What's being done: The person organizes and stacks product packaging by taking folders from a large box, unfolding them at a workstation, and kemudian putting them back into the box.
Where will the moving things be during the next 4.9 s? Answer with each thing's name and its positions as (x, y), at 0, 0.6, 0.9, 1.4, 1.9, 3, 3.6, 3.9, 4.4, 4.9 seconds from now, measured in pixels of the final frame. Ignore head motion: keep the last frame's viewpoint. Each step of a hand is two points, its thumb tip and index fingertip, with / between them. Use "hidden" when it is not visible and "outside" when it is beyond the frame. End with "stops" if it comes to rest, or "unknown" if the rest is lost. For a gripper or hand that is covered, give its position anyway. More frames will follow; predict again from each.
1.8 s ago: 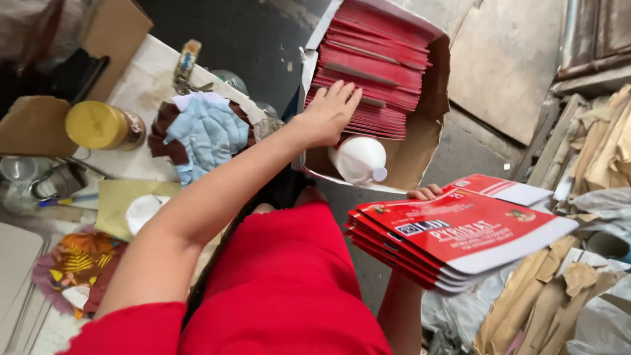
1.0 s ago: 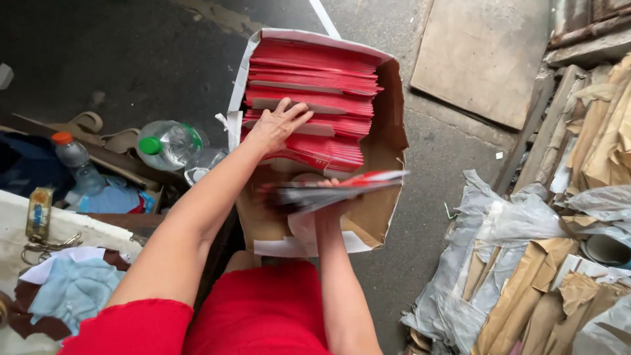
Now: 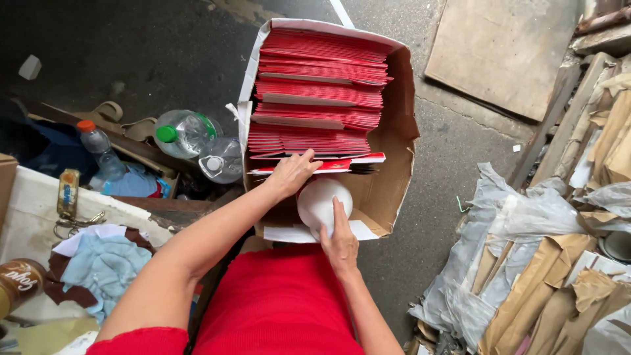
stack of flat red Pyristat cartons: (317, 166) (318, 167) (313, 173) (317, 178) (299, 169) (309, 160) (297, 161) (294, 140) (284, 148) (284, 138)
long row of flattened red cartons: (317, 94) (317, 94) (317, 94) (317, 94) (293, 69) (269, 57) (266, 61) (268, 70) (270, 78) (289, 62)
left hand: (309, 170)/(316, 164) (310, 174)/(328, 158) (310, 188)/(323, 158) (276, 180)/(289, 169) (304, 199)/(296, 178) (300, 146)/(302, 142) (290, 158)/(294, 153) (298, 143)/(297, 150) (278, 156)/(266, 121) (261, 69)/(252, 40)
right hand: (320, 229)/(339, 197) (332, 224)/(353, 195) (363, 183)/(385, 164) (376, 165)/(384, 158) (309, 61)/(320, 20) (300, 67)/(300, 17) (266, 72)/(277, 37) (267, 105)/(280, 73) (263, 35)/(281, 4) (293, 50)/(315, 21)

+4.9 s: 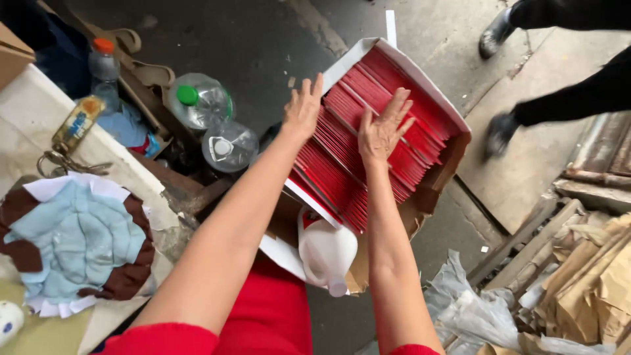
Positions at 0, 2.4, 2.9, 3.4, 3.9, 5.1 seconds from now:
long row of flattened red cartons: (377, 130) hidden hidden hidden outside outside
right hand: (365, 111)/(402, 94) outside outside unknown

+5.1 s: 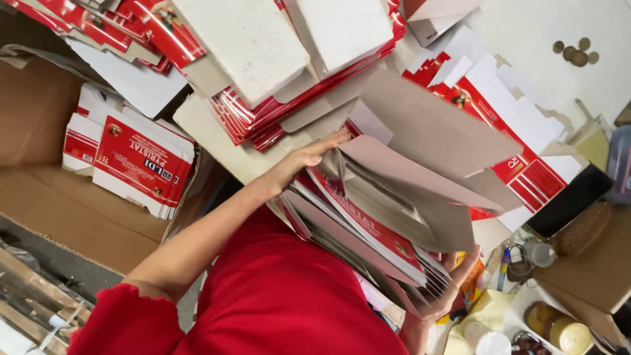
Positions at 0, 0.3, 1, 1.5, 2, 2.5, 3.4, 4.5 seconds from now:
stack of flat red Pyristat cartons: (375, 212) (369, 215) (361, 218) (364, 220) (357, 220) (364, 204) (366, 200) (370, 204)
left hand: (319, 159)/(346, 138) (333, 157)/(341, 154) (299, 152)/(305, 145) (288, 161)/(300, 143) (293, 174)/(302, 155) (297, 167)/(309, 156) (284, 179)/(294, 159) (303, 210)/(310, 154)
right hand: (434, 269)/(479, 249) (475, 257)/(503, 241) (464, 269)/(483, 254) (455, 271)/(471, 254) (450, 270)/(472, 261) (441, 267)/(465, 257) (425, 284)/(459, 257) (421, 263)/(481, 256)

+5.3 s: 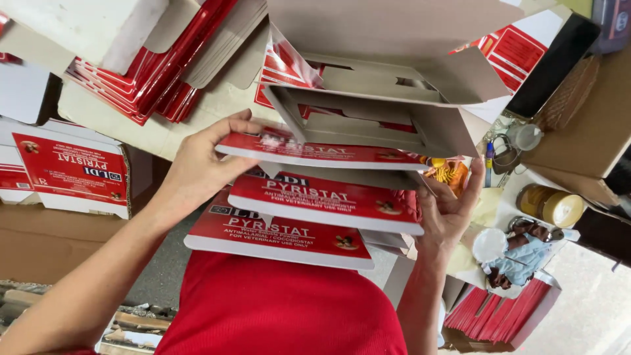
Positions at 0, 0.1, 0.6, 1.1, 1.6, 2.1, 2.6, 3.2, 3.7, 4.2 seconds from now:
stack of flat red Pyristat cartons: (330, 158) (330, 159) (332, 161) (337, 154) (346, 143) (352, 136) (290, 221) (304, 161) (313, 167) (313, 184)
left hand: (256, 156)/(259, 131) (257, 153)/(260, 126) (236, 159)/(249, 138) (193, 138)/(216, 110) (229, 212)/(214, 121) (255, 78)/outside (198, 202)/(240, 195) (223, 184)/(221, 130) (251, 158)/(244, 121) (234, 218)/(257, 126)
right hand: (423, 190)/(481, 166) (422, 192)/(478, 166) (411, 207)/(448, 181) (424, 215)/(461, 198) (502, 196)/(528, 179) (471, 57)/outside (366, 237)/(352, 188) (406, 159)/(443, 115) (374, 214)/(453, 192) (381, 200)/(448, 191)

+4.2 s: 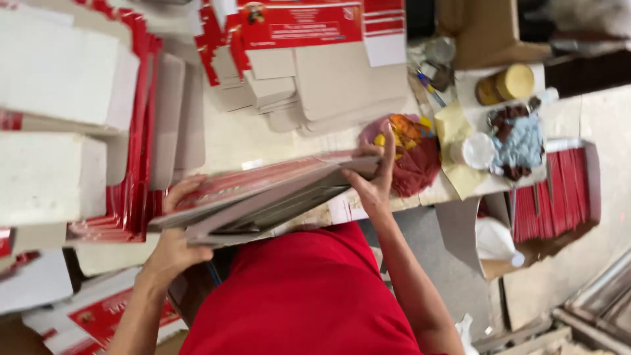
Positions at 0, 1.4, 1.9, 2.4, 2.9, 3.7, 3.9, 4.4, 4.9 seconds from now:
long row of flattened red cartons: (552, 194) (552, 194) (552, 194) (552, 194) (552, 194) (530, 235) (522, 229) (531, 233) (518, 222)
stack of flat red Pyristat cartons: (271, 200) (614, 241) (621, 248) outside outside (528, 301) (520, 279) (479, 248) hidden
left hand: (214, 265)/(194, 186) (600, 264)/outside (594, 254)/(600, 238) outside outside (487, 233)/(515, 248) (483, 225)/(515, 238) (486, 235)/(518, 222) (528, 180)/(546, 173)
right hand: (342, 176)/(389, 133) (586, 258)/outside outside outside outside (558, 332)/(569, 307) (541, 303)/(553, 278) (476, 266)/(501, 251) (511, 267)/(548, 253)

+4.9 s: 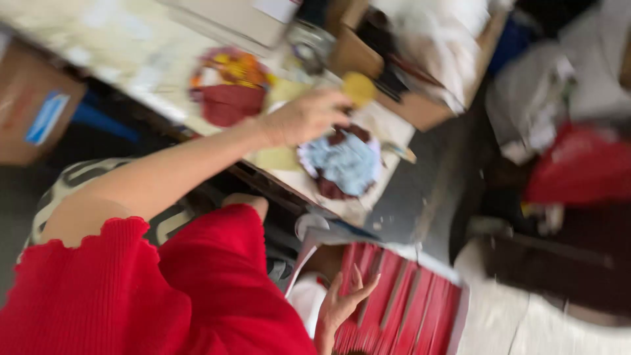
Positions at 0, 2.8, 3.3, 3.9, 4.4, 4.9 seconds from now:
right hand: (338, 273)/(378, 271) outside unknown

